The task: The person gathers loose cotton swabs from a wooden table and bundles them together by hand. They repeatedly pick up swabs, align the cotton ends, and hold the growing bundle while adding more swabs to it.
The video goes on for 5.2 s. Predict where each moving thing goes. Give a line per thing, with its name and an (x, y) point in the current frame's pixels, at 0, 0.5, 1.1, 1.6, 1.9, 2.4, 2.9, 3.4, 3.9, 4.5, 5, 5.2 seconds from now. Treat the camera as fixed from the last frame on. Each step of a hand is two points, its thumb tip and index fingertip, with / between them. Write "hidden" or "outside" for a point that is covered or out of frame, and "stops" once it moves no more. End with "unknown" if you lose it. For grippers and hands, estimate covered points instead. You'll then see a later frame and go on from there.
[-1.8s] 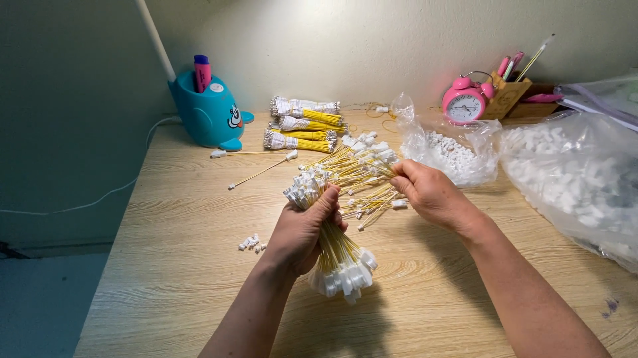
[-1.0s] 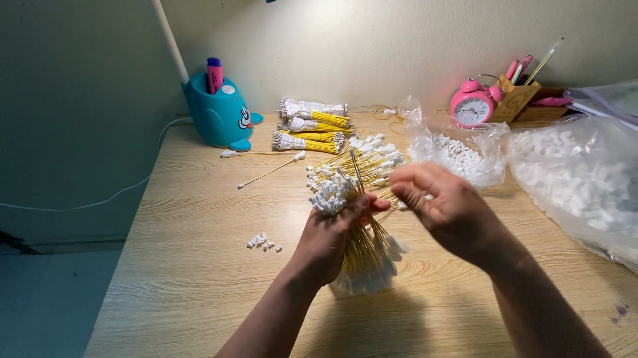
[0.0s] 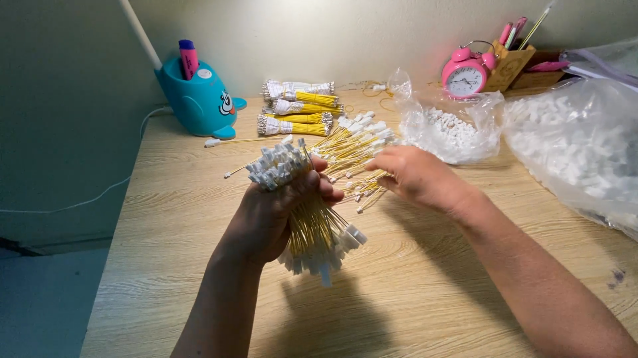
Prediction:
large bundle of yellow swabs with white tips: (304, 211) (309, 211) (300, 208) (317, 216) (320, 217) (321, 212) (335, 213) (345, 221) (352, 224) (353, 228) (283, 207) (283, 208)
small bunch of yellow swabs: hidden (390, 180) (391, 163) (390, 175) (395, 167) (384, 177) (393, 178) (377, 192) (370, 198) hidden hidden hidden
left hand: (312, 175)/(322, 164) (321, 179)/(330, 166) (303, 157)/(312, 158) (334, 169)/(338, 170) (336, 169)/(341, 168) (337, 169)/(340, 171) (343, 170)/(347, 160) (362, 175)/(365, 173) (371, 198)/(361, 195) (376, 199)/(377, 205) (295, 165)/(300, 152) (293, 165)/(298, 153)
right hand: (380, 182)/(368, 170) (374, 180)/(380, 183) (384, 170)/(388, 166) (373, 187)/(380, 179) (379, 178)/(388, 170) (366, 183)/(377, 178) (376, 158)/(382, 169) (353, 159)/(344, 161) (358, 175)/(346, 154) (361, 177)/(337, 127) (358, 190)/(343, 161) (360, 187)/(345, 155)

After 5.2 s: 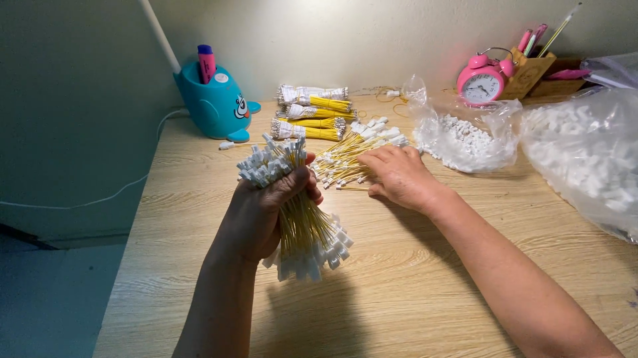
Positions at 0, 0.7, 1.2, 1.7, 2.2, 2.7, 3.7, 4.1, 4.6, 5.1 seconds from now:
large bundle of yellow swabs with white tips: (296, 213) (298, 211) (302, 212) (305, 215) (305, 217) (307, 221) (308, 201) (315, 203) (344, 211) (357, 226)
small bunch of yellow swabs: hidden hidden (386, 179) (391, 183) (426, 170) (424, 148) (394, 214) (385, 220) (399, 188) (386, 200)
left hand: (308, 171)/(312, 158) (316, 169)/(319, 167) (320, 171)/(323, 174) (325, 172)/(326, 179) (324, 176)/(327, 184) (329, 177)/(331, 180) (312, 156)/(314, 158) (326, 160)/(326, 169) (360, 182)/(361, 187) (376, 194)/(376, 192)
right hand: (371, 193)/(358, 161) (354, 177)/(361, 169) (372, 189)/(379, 182) (388, 203)/(391, 198) (402, 171)/(421, 187) (399, 150)/(418, 166) (378, 225)/(383, 228) (370, 228)/(376, 225) (382, 173)/(388, 174) (369, 178)/(356, 148)

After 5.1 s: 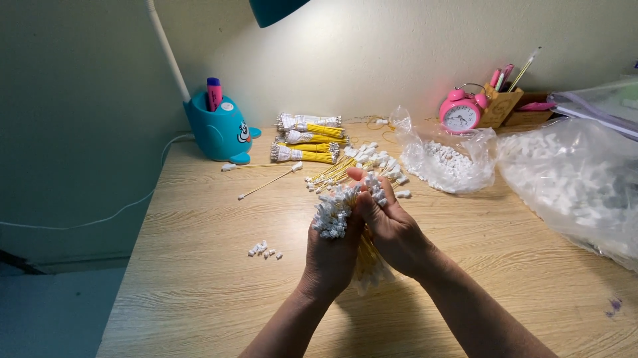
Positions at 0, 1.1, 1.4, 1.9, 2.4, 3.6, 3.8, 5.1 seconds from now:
large bundle of yellow swabs with white tips: (351, 239) (320, 231) (288, 222) (292, 221) (296, 220) (301, 224) (301, 224) (320, 221)
left hand: (367, 209)/(367, 208) (326, 198)/(330, 189) (300, 185)/(305, 188) (305, 188)/(310, 192) (308, 188)/(312, 192) (317, 192)/(319, 196) (316, 193)/(318, 196) (326, 183)/(308, 174)
right hand: (360, 194)/(349, 169) (380, 162)/(365, 127) (382, 206)/(361, 182) (358, 196)/(356, 184) (354, 196)/(356, 191) (393, 213)/(394, 215) (395, 226)/(399, 225) (375, 226)/(388, 218)

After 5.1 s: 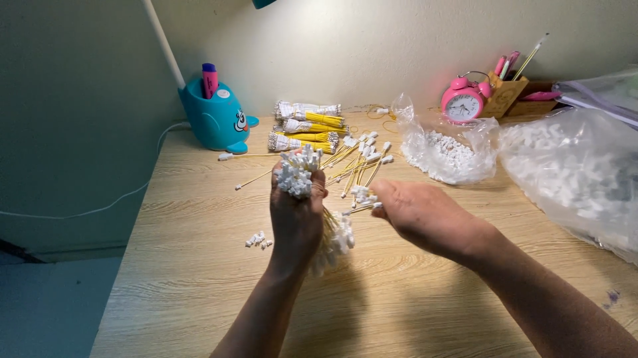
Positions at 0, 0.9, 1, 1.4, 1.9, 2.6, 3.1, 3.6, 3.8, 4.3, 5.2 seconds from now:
large bundle of yellow swabs with white tips: (314, 209) (345, 208) (359, 217) (367, 226) (369, 226) (371, 228) (357, 229) (353, 232) (343, 218) (317, 191) (209, 159)
small bunch of yellow swabs: (387, 204) (429, 204) (424, 203) (411, 203) (397, 208) hidden hidden hidden hidden hidden hidden
left hand: (321, 171)/(303, 161) (362, 177)/(353, 177) (375, 194)/(362, 187) (393, 196)/(382, 182) (389, 197)/(381, 190) (380, 201)/(366, 192) (373, 187)/(373, 186) (379, 195)/(372, 153) (361, 190)/(351, 182) (334, 159)/(334, 162) (213, 124)/(215, 119)
right hand: (370, 214)/(384, 206) (423, 157)/(411, 181) (417, 153)/(405, 178) (398, 154)/(396, 183) (386, 164)/(372, 165) (394, 170)/(392, 133) (369, 182)/(349, 139) (343, 208)/(323, 176) (407, 128)/(394, 85) (424, 256)/(429, 241) (372, 179)/(364, 172)

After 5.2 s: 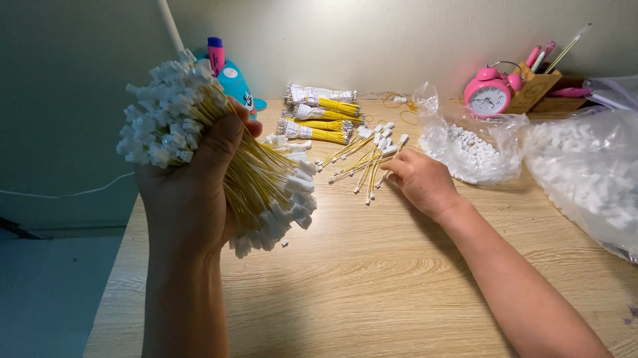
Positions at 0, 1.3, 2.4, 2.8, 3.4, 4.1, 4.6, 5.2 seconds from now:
large bundle of yellow swabs with white tips: (227, 157) (248, 163) (261, 175) (290, 186) (371, 164) (383, 161) (363, 149) (361, 116)
small bunch of yellow swabs: (369, 159) (355, 157) (385, 178) (427, 176) hidden hidden (489, 223) (456, 232)
left hand: (234, 116)/(235, 110) (257, 124)/(249, 106) (273, 134)/(267, 115) (312, 144)/(302, 129) (408, 159)/(412, 100) (420, 158)/(428, 97) (389, 105)/(371, 57) (399, 95)/(392, 39)
right hand: (391, 176)/(382, 168) (359, 161)/(347, 149) (385, 185)/(394, 186) (408, 174)/(399, 184) (378, 211)/(387, 204) (383, 212)/(399, 211) (473, 172)/(458, 171) (417, 207)/(414, 219)

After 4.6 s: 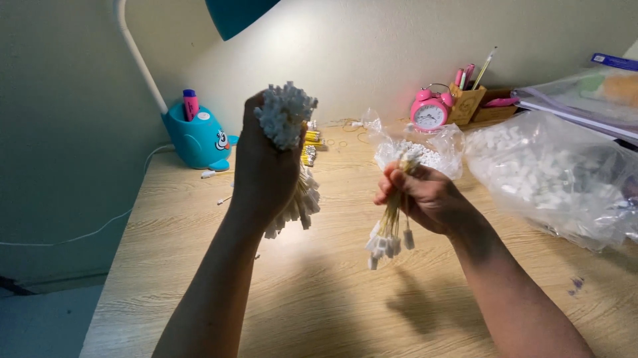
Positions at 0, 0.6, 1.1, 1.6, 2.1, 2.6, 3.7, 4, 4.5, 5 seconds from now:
large bundle of yellow swabs with white tips: (289, 159) (290, 135) (321, 151) (291, 160) (353, 221) (349, 230) (312, 237) (318, 245) (313, 247) (334, 225)
small bunch of yellow swabs: (396, 207) (373, 215) (367, 232) (415, 175) (441, 141) (426, 153) (392, 191) (380, 194) (401, 183) (357, 211)
left hand: (303, 124)/(282, 92) (317, 117)/(302, 78) (349, 141)/(337, 92) (300, 129)/(277, 104) (344, 180)/(348, 183) (368, 196)/(362, 192) (320, 201)/(306, 192) (318, 204)/(325, 205) (327, 207)/(325, 209) (350, 190)/(347, 192)
right hand: (396, 172)/(385, 173) (354, 205)/(356, 217) (337, 212)/(339, 224) (437, 130)/(427, 126) (485, 90)/(481, 85) (465, 109)/(456, 101) (395, 154)/(389, 155) (393, 156)/(386, 156) (406, 141)/(398, 140) (359, 182)/(357, 180)

